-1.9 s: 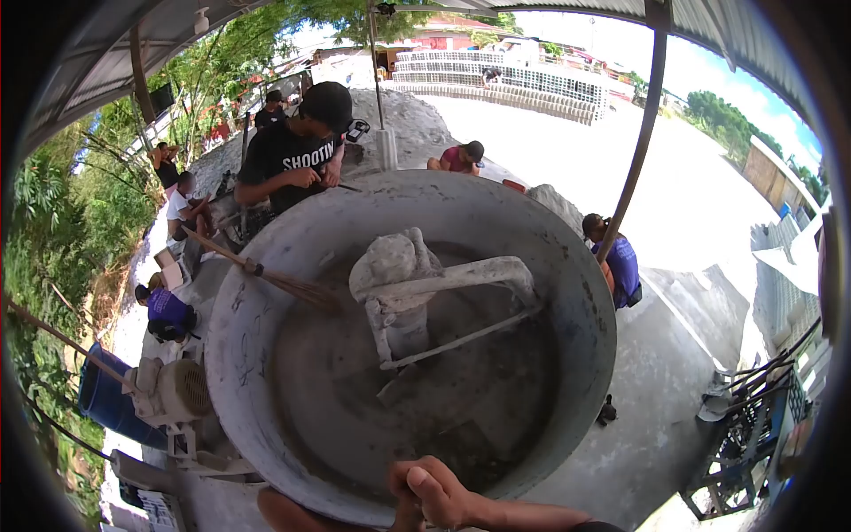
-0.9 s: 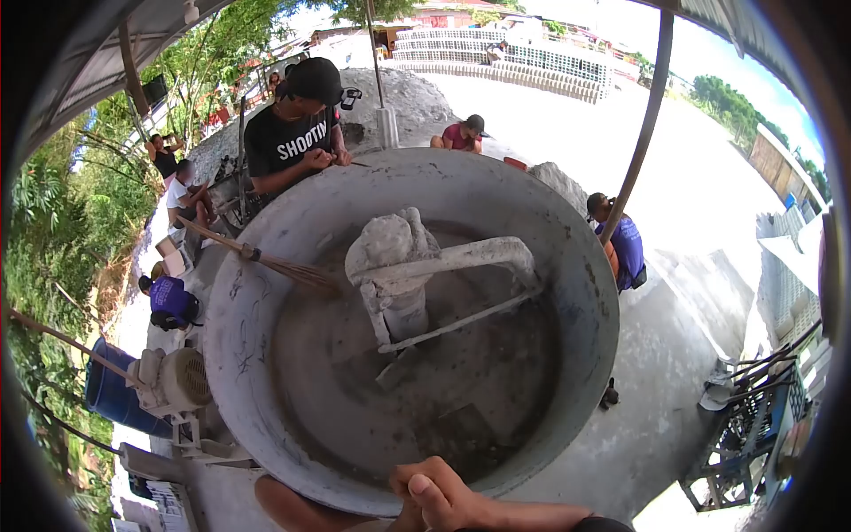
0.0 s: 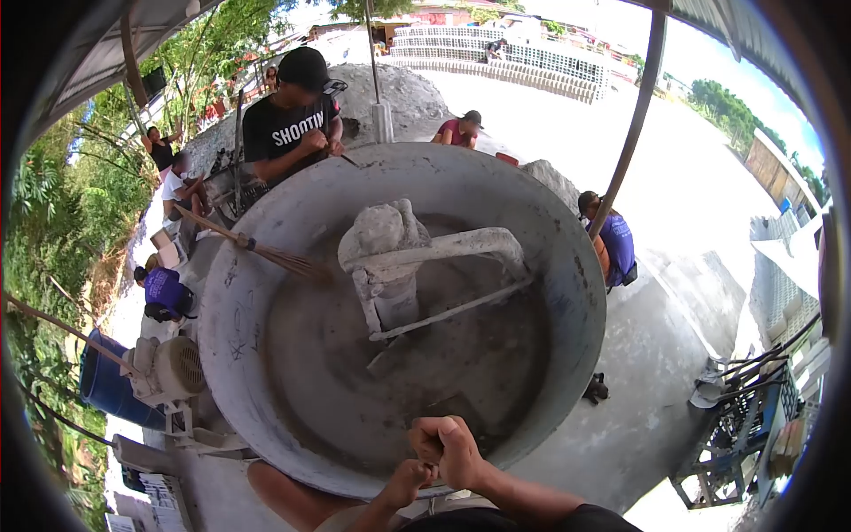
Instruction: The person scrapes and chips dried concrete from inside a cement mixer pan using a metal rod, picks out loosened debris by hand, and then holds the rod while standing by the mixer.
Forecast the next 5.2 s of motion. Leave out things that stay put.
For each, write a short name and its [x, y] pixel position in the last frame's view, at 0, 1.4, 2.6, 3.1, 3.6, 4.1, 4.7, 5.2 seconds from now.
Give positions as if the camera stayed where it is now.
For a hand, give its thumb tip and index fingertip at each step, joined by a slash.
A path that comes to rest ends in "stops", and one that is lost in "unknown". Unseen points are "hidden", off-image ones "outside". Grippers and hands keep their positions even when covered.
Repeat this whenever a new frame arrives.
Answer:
dark metal rod: [437, 450] [415, 457] [431, 453] [434, 491] [406, 474] [405, 443] [424, 475] [470, 400]
left hand: [422, 465]/[430, 481] [435, 460]/[447, 470] [420, 467]/[433, 481] [422, 464]/[432, 466] [416, 457]/[430, 463] [400, 460]/[420, 463] [421, 478]/[433, 441] [429, 440]/[436, 470]
right hand: [445, 417]/[439, 451] [402, 409]/[405, 442] [444, 412]/[431, 448] [463, 455]/[446, 481] [410, 437]/[408, 464] [403, 411]/[401, 444] [423, 443]/[418, 467] [473, 369]/[452, 413]

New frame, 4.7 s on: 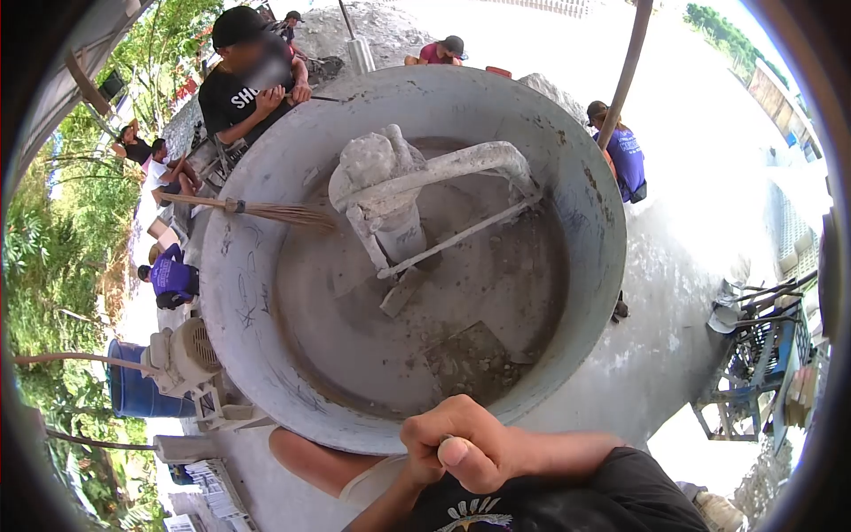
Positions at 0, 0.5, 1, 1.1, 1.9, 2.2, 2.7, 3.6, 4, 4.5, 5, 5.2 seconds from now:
dark metal rod: [445, 440] [489, 343] [493, 363] [476, 401] [435, 439] [452, 412] [432, 446] [425, 405] [422, 410] [424, 404] [409, 430] [410, 433]
left hand: [444, 436]/[453, 392] [449, 391]/[460, 420] [462, 389]/[466, 421] [465, 397]/[469, 427] [433, 424]/[463, 426] [440, 426]/[457, 435] [432, 407]/[443, 411] [425, 409]/[443, 424] [420, 414]/[442, 422] [421, 412]/[444, 421] [417, 418]/[440, 426] [421, 419]/[439, 431]
right hand: [435, 418]/[435, 440] [489, 310]/[470, 363] [496, 334]/[490, 364] [505, 357]/[500, 377] [421, 418]/[442, 441] [448, 386]/[449, 420] [419, 431]/[426, 452] [408, 360]/[416, 398] [409, 378]/[417, 413] [401, 371]/[411, 407] [387, 411]/[400, 439] [387, 410]/[403, 436]

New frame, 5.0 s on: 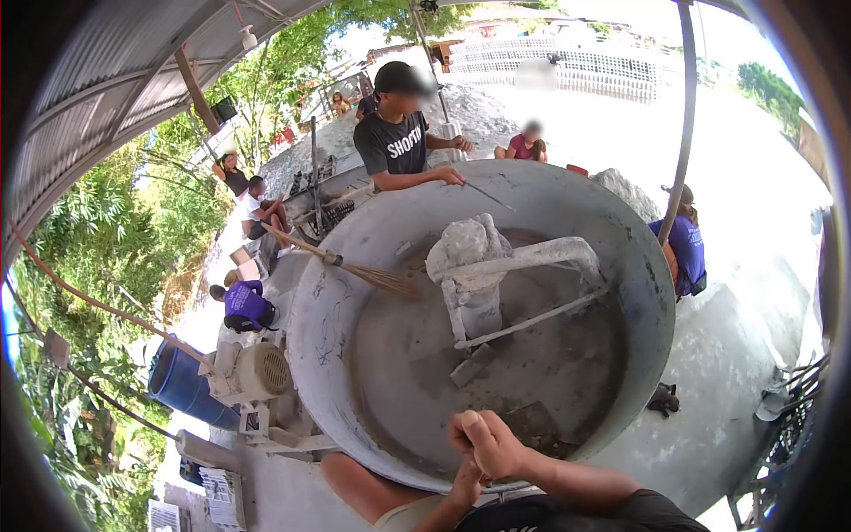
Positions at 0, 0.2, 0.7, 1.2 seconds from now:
dark metal rod: [472, 451] [470, 456] [485, 438] [496, 457]
right hand: [471, 413]/[469, 446] [468, 417]/[470, 448] [482, 393]/[482, 431] [496, 409]/[492, 445]

